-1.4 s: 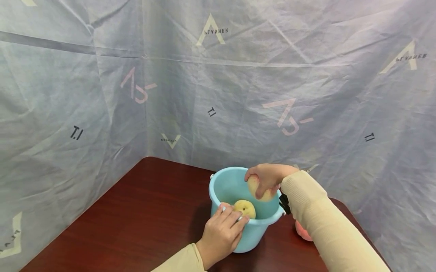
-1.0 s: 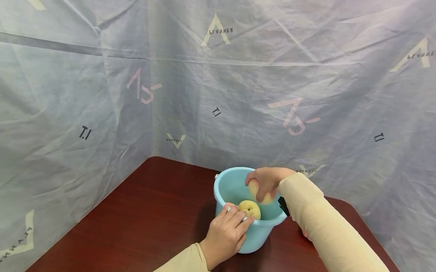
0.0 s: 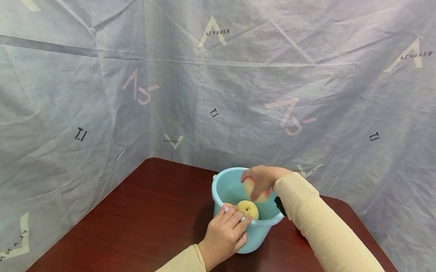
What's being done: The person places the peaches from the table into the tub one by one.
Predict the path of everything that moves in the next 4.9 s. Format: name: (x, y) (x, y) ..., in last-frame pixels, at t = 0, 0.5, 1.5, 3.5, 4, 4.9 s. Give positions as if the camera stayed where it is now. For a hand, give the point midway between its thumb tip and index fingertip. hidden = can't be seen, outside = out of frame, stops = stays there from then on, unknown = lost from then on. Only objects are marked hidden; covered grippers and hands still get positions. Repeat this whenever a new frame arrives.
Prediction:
pale green and pink peach: (257, 189) (239, 195) stops
right hand: (247, 192) (250, 189) (263, 193) (291, 206) (288, 213) (284, 231)

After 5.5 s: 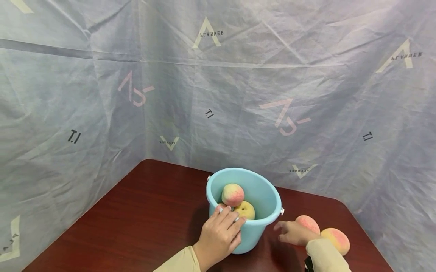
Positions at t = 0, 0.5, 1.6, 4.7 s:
yellow peach with pink blush: (335, 241) (335, 241) (335, 241) (317, 263)
right hand: (278, 236) (282, 233) (314, 235) (314, 266)

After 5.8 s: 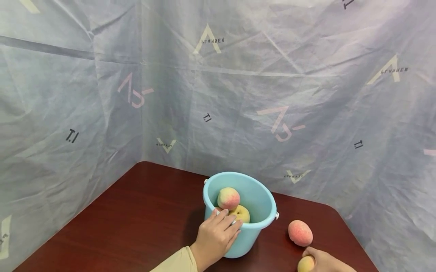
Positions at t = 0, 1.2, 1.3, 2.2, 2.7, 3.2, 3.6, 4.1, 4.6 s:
yellow peach with pink blush: (310, 267) (316, 233) (316, 231) (308, 207) (302, 200) (294, 196) (277, 193) (262, 188) (250, 183)
right hand: (306, 267) (309, 229) (309, 227) (302, 206) (297, 198) (286, 195) (270, 193) (256, 188) (243, 183)

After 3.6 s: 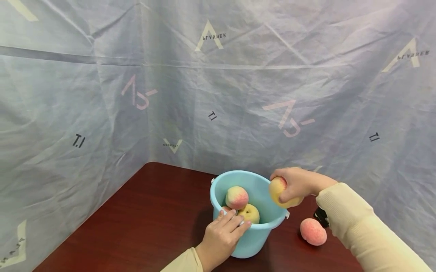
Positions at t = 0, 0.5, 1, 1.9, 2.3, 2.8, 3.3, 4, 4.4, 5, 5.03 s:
yellow peach with pink blush: (285, 193) (269, 188) (256, 183) (252, 195) (251, 196) (235, 217) stops
right hand: (277, 192) (263, 187) (249, 182) (247, 196) (245, 199) (246, 198) (251, 198) (260, 201) (266, 199) (277, 198) (278, 198)

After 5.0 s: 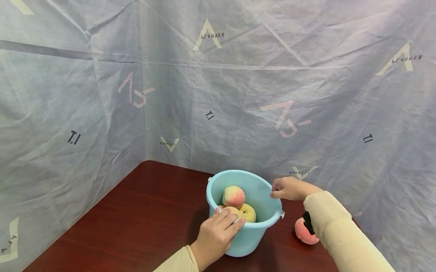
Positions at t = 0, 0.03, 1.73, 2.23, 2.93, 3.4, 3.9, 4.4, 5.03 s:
pink peach: (307, 231) (307, 231) (307, 231) (307, 231) (307, 231) (307, 231) (306, 239) (300, 256) (303, 251)
right hand: (273, 197) (274, 197) (276, 229) (271, 241) (291, 225) (301, 223) (298, 233) (298, 259) (301, 250)

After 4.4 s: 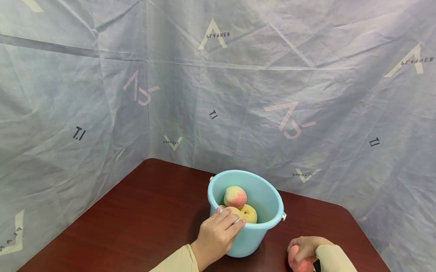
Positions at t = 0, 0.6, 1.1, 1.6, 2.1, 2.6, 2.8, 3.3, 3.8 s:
pink peach: (300, 259) (303, 254) (305, 224) (299, 197) (294, 175) (273, 180) (264, 182) (263, 179) (252, 211)
right hand: (299, 262) (301, 253) (300, 223) (294, 199) (291, 178) (269, 182) (261, 184) (259, 181) (259, 179)

